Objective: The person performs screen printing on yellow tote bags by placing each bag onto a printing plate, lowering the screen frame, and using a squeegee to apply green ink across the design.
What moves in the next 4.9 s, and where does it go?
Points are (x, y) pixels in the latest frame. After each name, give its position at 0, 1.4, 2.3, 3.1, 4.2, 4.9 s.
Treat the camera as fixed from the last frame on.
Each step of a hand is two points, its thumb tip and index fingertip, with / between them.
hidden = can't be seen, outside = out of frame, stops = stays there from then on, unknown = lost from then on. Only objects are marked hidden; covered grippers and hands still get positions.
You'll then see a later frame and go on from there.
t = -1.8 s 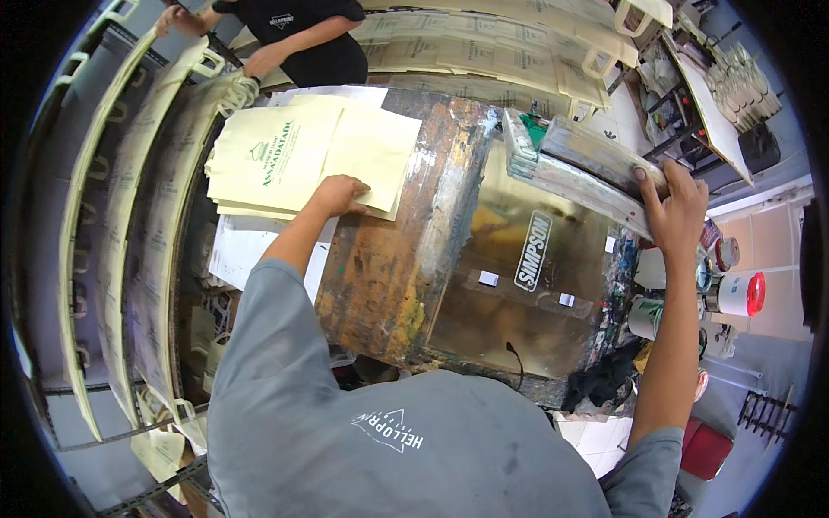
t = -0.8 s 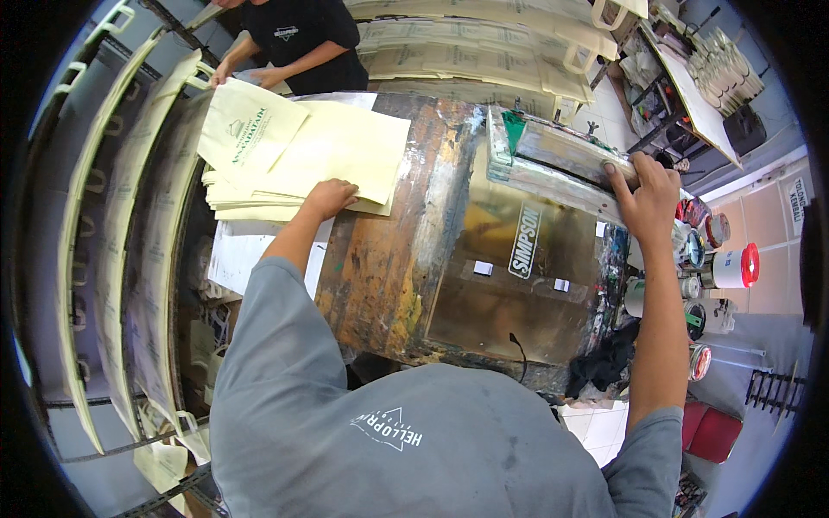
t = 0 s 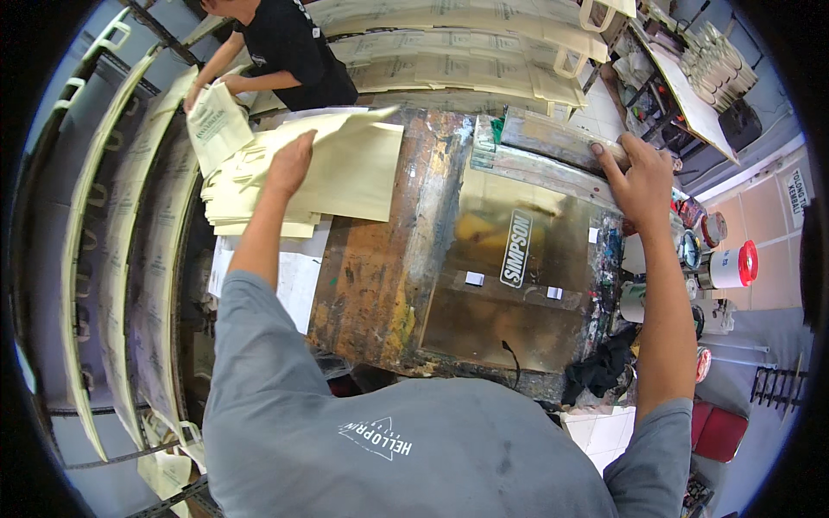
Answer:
screen printing frame with green ink: (544, 166) (587, 151) (592, 154) (538, 213) stops
wooden squeegee: (561, 137) (570, 110) (563, 108) (521, 237) (524, 155) (530, 182)
yellow tote bag: (317, 132) (521, 222) (507, 237) (452, 207) stops
left hand: (306, 147)/(311, 134) (568, 260)/(572, 228) (522, 206)/(524, 165) (444, 259)/(484, 277) (526, 176)/(513, 140) (520, 187)/(496, 174)
right hand: (596, 150)/(623, 159) (599, 119)/(625, 128) (595, 103)/(616, 120) (557, 263)/(564, 236) (549, 170)/(547, 149) (553, 205)/(558, 184)

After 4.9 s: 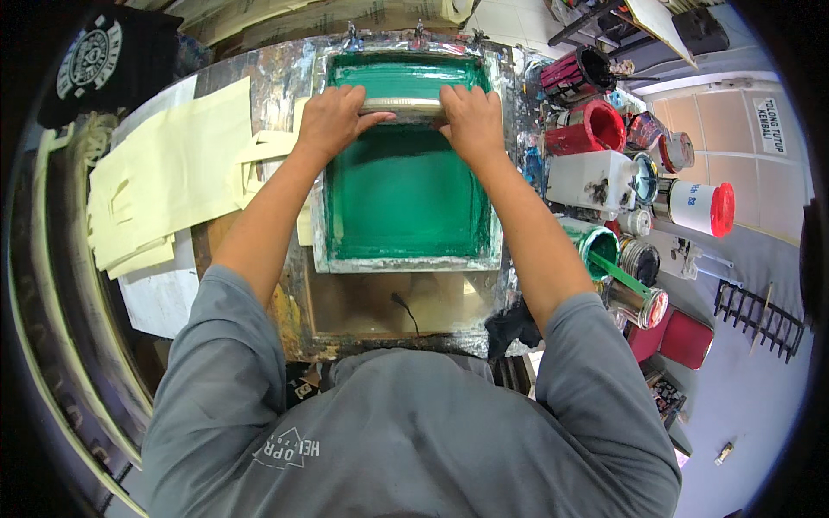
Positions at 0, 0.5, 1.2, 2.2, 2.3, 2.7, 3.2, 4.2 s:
screen printing frame with green ink: (408, 166) (408, 166) (408, 166) (405, 133) (406, 121) (393, 98) (381, 97) (408, 162)
wooden squeegee: (404, 109) (399, 216) (397, 191) (387, 137) (387, 90) (366, 31) (366, 41) (392, 171)
yellow tote bag: (302, 162) (302, 162) (302, 162) (302, 162) (302, 162) (396, 166) (243, 152) hidden
left hand: (389, 120)/(353, 111) (383, 237)/(353, 217) outside (226, 206)/(279, 193) (313, 201)/(296, 192) (327, 211)/(306, 213) (153, 185)/(153, 190) (255, 259)/(324, 246)
right hand: (444, 131)/(446, 104) (439, 227)/(442, 208) (450, 207)/(453, 183) (455, 160)/(517, 150) (447, 115)/(523, 113) (457, 46)/(546, 58) (451, 61)/(534, 70) (459, 195)/(467, 155)

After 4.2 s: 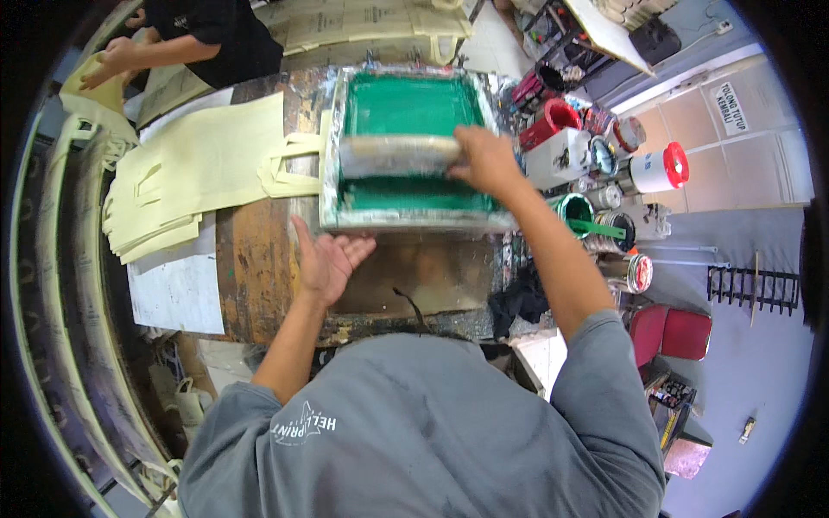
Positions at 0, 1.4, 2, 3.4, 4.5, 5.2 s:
screen printing frame with green ink: (414, 145) (413, 154) (413, 154) (413, 73) (401, 83) (410, 151)
wooden squeegee: (402, 155) (407, 99) (407, 195) (410, 33) (391, 49) (404, 209)
yellow tote bag: (313, 162) (313, 162) (313, 162) (398, 153) (210, 178) (210, 178)
left hand: (289, 217)/(342, 224) (399, 102)/(371, 96) (398, 214)/(372, 191) (308, 174)/(302, 176) (445, 244)/(422, 193) (323, 230)/(363, 231)
right hand: (453, 173)/(457, 141) (437, 114)/(436, 95) (443, 212)/(442, 189) (453, 35)/(493, 44) (442, 39)/(485, 47) (449, 218)/(450, 195)

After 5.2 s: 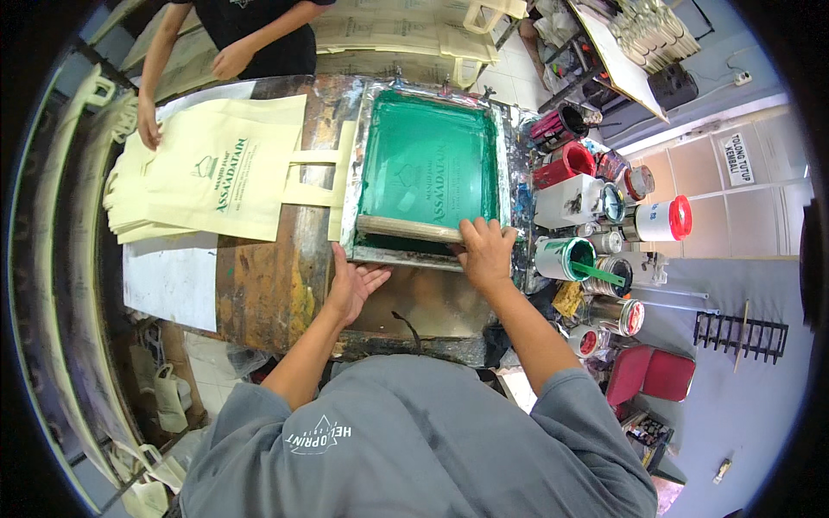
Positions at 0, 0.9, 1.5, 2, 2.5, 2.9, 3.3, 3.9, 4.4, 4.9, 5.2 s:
screen printing frame with green ink: (430, 175) (429, 178) (429, 178) (429, 178) (437, 125) (429, 107) (428, 108) (431, 94) (431, 169) (424, 179) (421, 190)
wooden squeegee: (414, 231) (429, 110) (422, 233) (409, 239) (460, 88) (455, 67) (434, 73) (442, 64) (423, 192) (409, 217) (418, 132)
yellow tote bag: (339, 179) (339, 179) (339, 179) (339, 179) (413, 183) (407, 173) (238, 148) (213, 164) stops
yellow tote bag: hidden hidden hidden hidden (415, 199) (415, 199) (415, 199) (422, 185) (343, 172) stops
left hand: (332, 242)/(369, 247) (428, 116)/(400, 102) (417, 236)/(389, 224) (357, 263)/(340, 234) (356, 215)/(323, 205) (330, 184)/(323, 185) (155, 170)/(136, 176) (447, 292)/(442, 245) (319, 232)/(367, 239) (328, 244)/(365, 251) (322, 246)/(363, 259)
right hand: (458, 245)/(462, 223) (455, 131)/(455, 108) (452, 244)/(453, 221) (434, 259)/(458, 242) (498, 98)/(535, 110) (506, 71)/(539, 90) (492, 83)/(527, 98) (502, 54)/(534, 86) (470, 219)/(478, 190) (452, 233)/(456, 213) (453, 153)/(456, 133)

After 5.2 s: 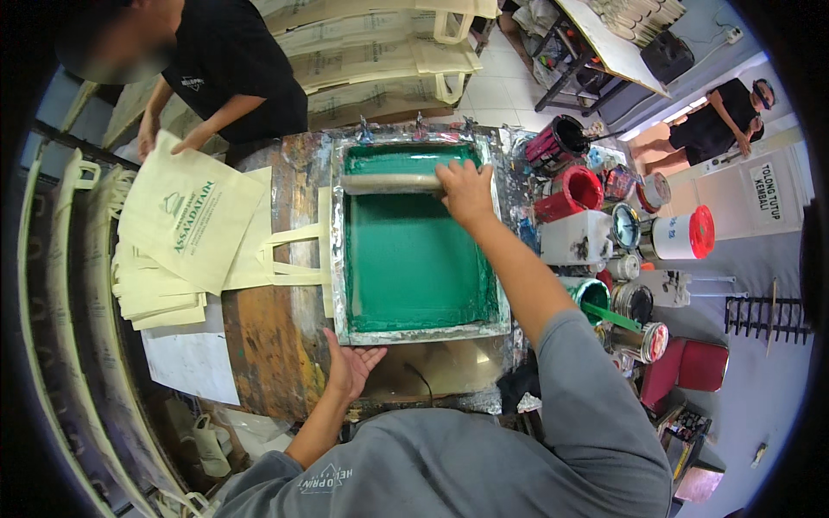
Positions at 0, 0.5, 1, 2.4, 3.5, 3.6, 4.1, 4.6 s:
screen printing frame with green ink: (417, 240) (417, 240) (417, 240) (406, 223) (389, 187) (384, 191) (398, 183) (420, 176)
wooden squeegee: (399, 184) (405, 146) (417, 224) (389, 220) (420, 138) (417, 143) (418, 132) (398, 114)
yellow tote bag: (323, 253) (323, 253) (323, 253) (408, 255) (196, 263) (190, 271) stops
yellow tote bag: (249, 240) (249, 240) (249, 240) (249, 240) (249, 240) (249, 240) (244, 225) (338, 237)
left hand: (321, 328)/(367, 326) (404, 159)/(375, 132) (414, 233)/(379, 225) (342, 287)/(308, 276) (136, 290)/(118, 295) (204, 284)/(188, 268) (253, 268)/(252, 251) (394, 303)/(386, 266)
right hand: (442, 199)/(441, 177) (441, 161)/(436, 136) (452, 237)/(448, 213) (438, 225)/(482, 203) (479, 148)/(517, 135) (473, 148)/(511, 131) (470, 137)/(513, 121) (450, 110)/(505, 95)

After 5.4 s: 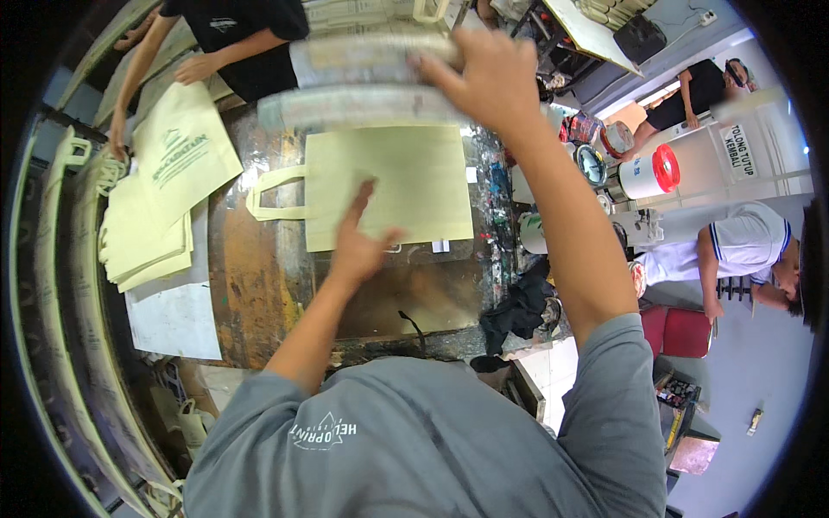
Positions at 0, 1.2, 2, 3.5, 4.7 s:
screen printing frame with green ink: (382, 104) (393, 169) (393, 169) (393, 169) (393, 95)
wooden squeegee: (376, 60) (377, 120) (388, 118) (380, 232) (395, 60)
yellow tote bag: (386, 185) (386, 185) (386, 185) (386, 185) (378, 160)
left hand: (389, 235)/(371, 184) (312, 258)/(346, 284) (383, 127)/(357, 121) (336, 265)/(317, 239) (323, 205)/(319, 203)
right hand: (420, 76)/(457, 57) (419, 131)/(414, 109) (419, 135)/(416, 111) (412, 246)/(422, 223) (433, 55)/(470, 53)

